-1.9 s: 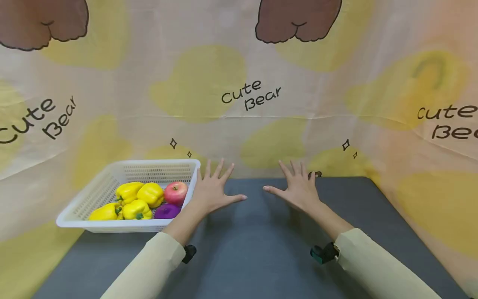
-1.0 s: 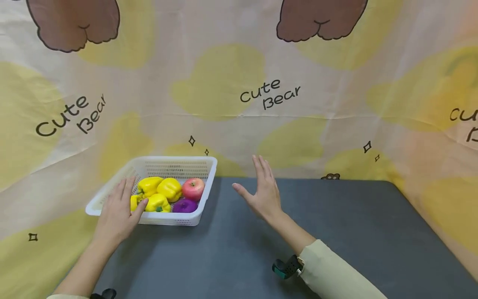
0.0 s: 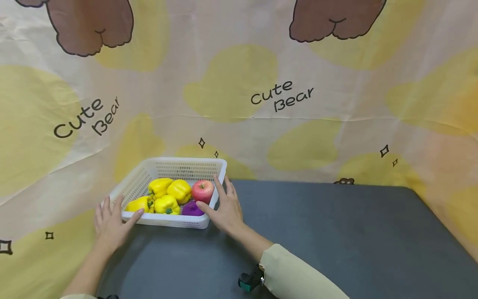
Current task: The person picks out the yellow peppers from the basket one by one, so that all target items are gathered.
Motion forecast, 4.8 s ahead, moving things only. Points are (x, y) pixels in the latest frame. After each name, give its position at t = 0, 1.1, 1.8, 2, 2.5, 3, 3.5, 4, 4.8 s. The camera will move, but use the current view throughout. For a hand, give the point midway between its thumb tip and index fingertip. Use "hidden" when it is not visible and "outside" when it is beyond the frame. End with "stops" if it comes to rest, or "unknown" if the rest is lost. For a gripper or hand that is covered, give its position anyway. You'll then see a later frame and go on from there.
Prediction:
white plastic basket: (169, 192) (187, 192) (206, 192) (212, 192) (228, 193) (245, 194) (264, 195) (285, 194) (298, 195)
yellow bell pepper: (167, 206) (185, 206) (203, 207) (209, 207) (226, 208) (242, 210) (260, 210) (279, 209) (294, 209)
yellow bell pepper: (140, 206) (159, 206) (176, 206) (181, 206) (198, 207) (213, 209) (232, 209) (251, 210) (265, 210)
left hand: (127, 203) (132, 202) (150, 199) (155, 198) (172, 195) (191, 192) (210, 190) (230, 185) (244, 181)
right hand: (204, 189) (226, 196) (249, 197) (257, 198) (277, 201) (297, 202) (318, 203) (340, 202) (357, 196)

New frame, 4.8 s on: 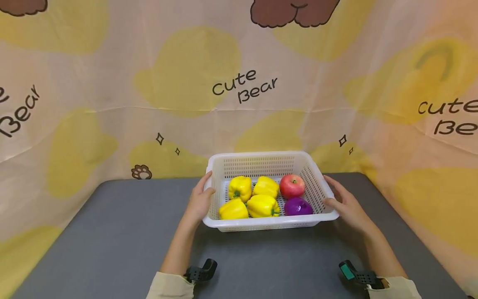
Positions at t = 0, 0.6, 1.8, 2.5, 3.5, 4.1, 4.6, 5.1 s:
yellow bell pepper: (263, 207) (262, 207) (262, 207) (262, 207) (263, 203) (262, 198) (261, 194) (265, 193)
right hand: (321, 187) (300, 170) (258, 183) (256, 196) (259, 197) (259, 192) (259, 188) (259, 184)

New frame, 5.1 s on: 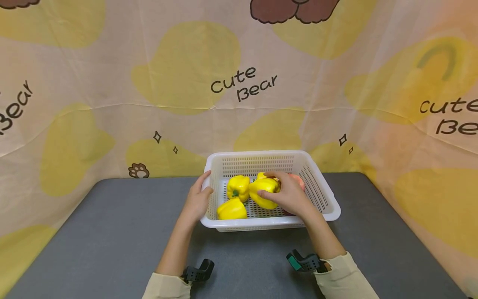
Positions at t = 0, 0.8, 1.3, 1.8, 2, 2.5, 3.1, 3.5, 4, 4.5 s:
yellow bell pepper: (264, 193) (299, 173) (298, 175) (303, 176) (301, 178) (300, 175) (301, 173) (300, 172) (304, 168) (321, 162)
right hand: (258, 184) (293, 168) (291, 172) (293, 169) (292, 169) (298, 168) (297, 170) (295, 170) (301, 164) (319, 157)

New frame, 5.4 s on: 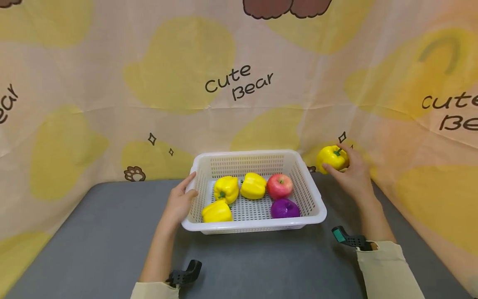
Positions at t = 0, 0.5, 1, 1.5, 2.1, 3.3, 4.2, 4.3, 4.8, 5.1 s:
yellow bell pepper: (332, 159) (327, 165) (326, 168) (321, 171) stops
right hand: (329, 155) (324, 161) (322, 165) (317, 168) (317, 168) (322, 164) (323, 147) (318, 147) (298, 151) (289, 150)

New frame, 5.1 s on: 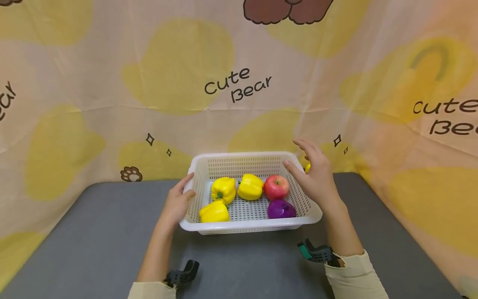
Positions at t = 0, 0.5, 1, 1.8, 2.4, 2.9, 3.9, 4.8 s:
right hand: (287, 152) (264, 148) (243, 156) (217, 176) (212, 191) (210, 197) (209, 205) (211, 211)

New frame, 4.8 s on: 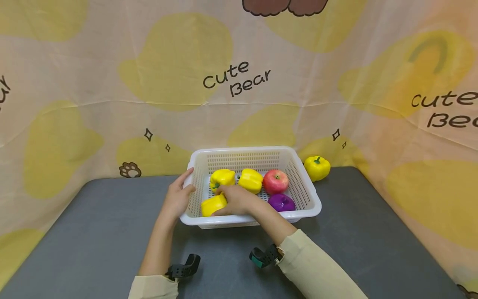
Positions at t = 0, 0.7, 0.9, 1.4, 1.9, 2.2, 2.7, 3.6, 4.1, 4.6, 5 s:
yellow bell pepper: (215, 206) (220, 204) (220, 202) (221, 193) (235, 184) (255, 178) (291, 175) (321, 160) (340, 155) (350, 157) (350, 161)
right hand: (211, 206) (214, 203) (213, 201) (215, 190) (229, 183) (249, 174) (287, 173) (318, 157) (336, 150) (345, 152) (345, 156)

